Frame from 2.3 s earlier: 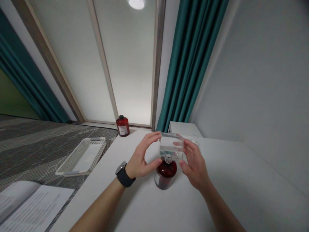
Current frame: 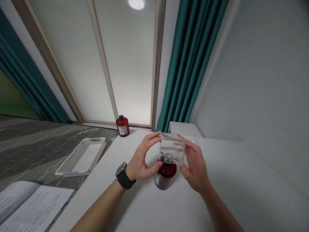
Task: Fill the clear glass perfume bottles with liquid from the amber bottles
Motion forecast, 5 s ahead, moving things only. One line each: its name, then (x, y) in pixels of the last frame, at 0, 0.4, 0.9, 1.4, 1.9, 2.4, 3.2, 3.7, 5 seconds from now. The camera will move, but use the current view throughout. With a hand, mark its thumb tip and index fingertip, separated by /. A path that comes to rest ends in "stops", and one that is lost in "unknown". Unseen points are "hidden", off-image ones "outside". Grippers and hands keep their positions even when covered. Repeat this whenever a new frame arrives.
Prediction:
left hand: (161, 163)/(163, 139) (161, 160)/(162, 136) (161, 161)/(165, 135) (159, 163)/(163, 137) (159, 163)/(163, 137) (159, 164)/(164, 141) (158, 165)/(164, 142) (159, 162)/(163, 136) (154, 148)/(160, 133)
right hand: (179, 161)/(183, 143) (178, 159)/(181, 140) (177, 160)/(180, 137) (178, 163)/(179, 141) (178, 163)/(179, 141) (179, 164)/(179, 143) (179, 165)/(179, 145) (177, 161)/(179, 140) (172, 145)/(171, 141)

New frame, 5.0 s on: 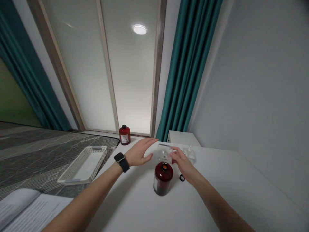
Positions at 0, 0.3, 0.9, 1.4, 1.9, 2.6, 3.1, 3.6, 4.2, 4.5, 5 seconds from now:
clear square glass perfume bottle: (165, 153) (161, 153) (150, 153) (150, 151) (150, 152) (150, 152) (150, 154) (152, 152) stops
white perfume spray top: hidden hidden (175, 160) (175, 160) (178, 159) (172, 141) (164, 142) (159, 146) stops
left hand: (154, 154)/(160, 141) (158, 162)/(160, 144) (148, 157)/(147, 146) (148, 156)/(146, 146) (149, 157)/(145, 143) (148, 158)/(146, 144) (151, 160)/(148, 145) (151, 161)/(146, 146) (152, 163)/(148, 148) stops
right hand: (170, 152)/(169, 149) (168, 150)/(166, 155) (182, 161)/(176, 160) (178, 173)/(172, 166) (178, 161)/(176, 158) (172, 146)/(172, 140) (166, 150)/(164, 145) (159, 157)/(153, 147) (159, 160)/(152, 145) (157, 159)/(156, 141) (158, 161)/(157, 140)

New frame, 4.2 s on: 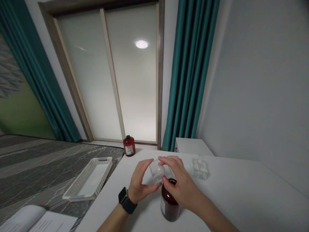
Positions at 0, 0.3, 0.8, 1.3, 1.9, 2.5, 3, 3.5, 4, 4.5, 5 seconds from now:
clear square glass perfume bottle: (158, 170) (159, 169) (160, 169) (159, 169) (157, 166) (156, 166) (158, 170) (159, 171) (159, 171) (158, 171) (152, 162)
white perfume spray top: (161, 170) (161, 168) (162, 170) (161, 169) (158, 165) (156, 164) (161, 169) (161, 170) (161, 172) (160, 171) (153, 158)
left hand: (159, 180)/(153, 161) (158, 178)/(153, 160) (159, 180)/(153, 161) (159, 179)/(152, 160) (158, 176)/(151, 158) (157, 175)/(149, 158) (158, 178)/(152, 160) (159, 180)/(152, 161) (159, 180)/(152, 161) (159, 180)/(152, 161) (153, 168)/(148, 154)
right hand: (166, 176)/(156, 159) (164, 175)/(161, 154) (165, 178)/(162, 154) (167, 176)/(162, 153) (166, 174)/(164, 152) (168, 175)/(168, 150) (164, 174)/(166, 151) (165, 176)/(167, 149) (164, 175)/(161, 157) (165, 174)/(161, 157) (176, 167)/(172, 152)

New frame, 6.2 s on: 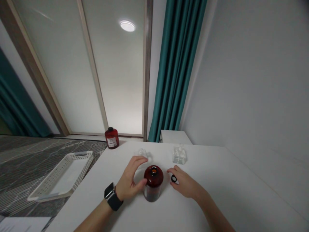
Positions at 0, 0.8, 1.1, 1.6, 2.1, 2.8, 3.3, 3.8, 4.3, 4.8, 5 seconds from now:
black screw cap: (174, 179) (168, 164) (160, 169) (159, 169) (159, 170) (160, 170) (159, 170) (159, 171) stops
left hand: (145, 176)/(148, 161) (155, 188)/(155, 167) (157, 189)/(155, 167) (158, 187)/(156, 167) (159, 187)/(156, 167) (152, 179)/(157, 169) (153, 170)/(157, 167) (163, 173)/(159, 170) (166, 175)/(158, 169) (167, 177)/(158, 172) (163, 175)/(161, 170)
right hand: (173, 182)/(166, 173) (169, 165)/(170, 164) (163, 171)/(162, 170) (162, 172)/(159, 171) (167, 170)/(163, 166) (161, 173)/(161, 160) (163, 178)/(163, 160) (162, 181)/(162, 158) stops

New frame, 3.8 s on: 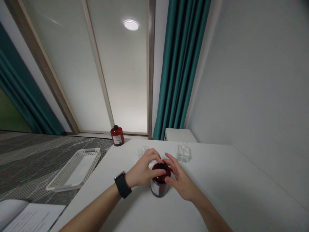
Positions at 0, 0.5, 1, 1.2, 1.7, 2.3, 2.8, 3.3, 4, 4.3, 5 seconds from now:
clear square glass perfume bottle: (144, 152) (144, 152) (144, 152) (144, 152) (144, 152) (144, 152) (144, 152) (144, 152) (144, 152) (144, 157) (159, 152)
white perfume spray top: (146, 150) (146, 150) (146, 150) (146, 150) (146, 150) (146, 150) (146, 150) (146, 150) (146, 150) (146, 151) (161, 148)
amber bottle with white label: (160, 180) (160, 180) (160, 180) (160, 180) (160, 181) (160, 180) (164, 161) (154, 142) (145, 139) stops
black screw cap: (161, 167) (162, 167) (162, 167) (163, 168) (162, 169) (161, 167) (166, 149) (155, 132) (146, 129) stops
left hand: (165, 170)/(162, 166) (168, 172)/(161, 166) (170, 173)/(161, 168) (165, 171)/(163, 167) (161, 169)/(161, 167) (149, 172)/(150, 176) (144, 167)/(147, 171) (139, 162)/(139, 152) (140, 165)/(143, 154) (141, 167)/(145, 154) (145, 174)/(152, 168)
right hand: (165, 177)/(165, 155) (166, 177)/(165, 154) (165, 177)/(165, 153) (165, 178)/(165, 154) (170, 167)/(166, 159) (160, 182)/(162, 160) (166, 158)/(168, 144) (154, 138)/(156, 130) (151, 133)/(152, 129) (156, 159)/(153, 147) (160, 156)/(162, 146)

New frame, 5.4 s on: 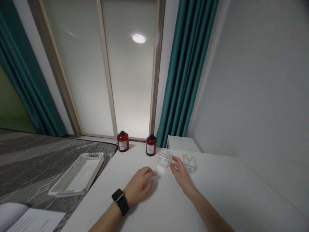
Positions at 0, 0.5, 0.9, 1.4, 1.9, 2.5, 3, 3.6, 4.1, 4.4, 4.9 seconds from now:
amber bottle with white label: (123, 142) (123, 142) (123, 142) (122, 142) (140, 161) (164, 177) (163, 179) (162, 176) (165, 181) (164, 180) (162, 179)
left hand: (151, 181)/(158, 178) (154, 182)/(159, 181) (129, 155)/(127, 145) (127, 141)/(120, 135) (143, 164)/(141, 152) (166, 187)/(163, 162) (164, 189)/(162, 166) (162, 185)/(161, 164) (169, 194)/(170, 170) (168, 191)/(168, 170) (167, 188)/(166, 169)
right hand: (171, 164)/(170, 157) (164, 178)/(161, 175) (161, 183)/(157, 183) (162, 184)/(158, 185) (165, 180)/(161, 175) (179, 170)/(175, 165) (176, 173)/(172, 167) (174, 176)/(175, 164) (174, 173)/(171, 168) (172, 174)/(174, 177) (171, 176)/(172, 178)

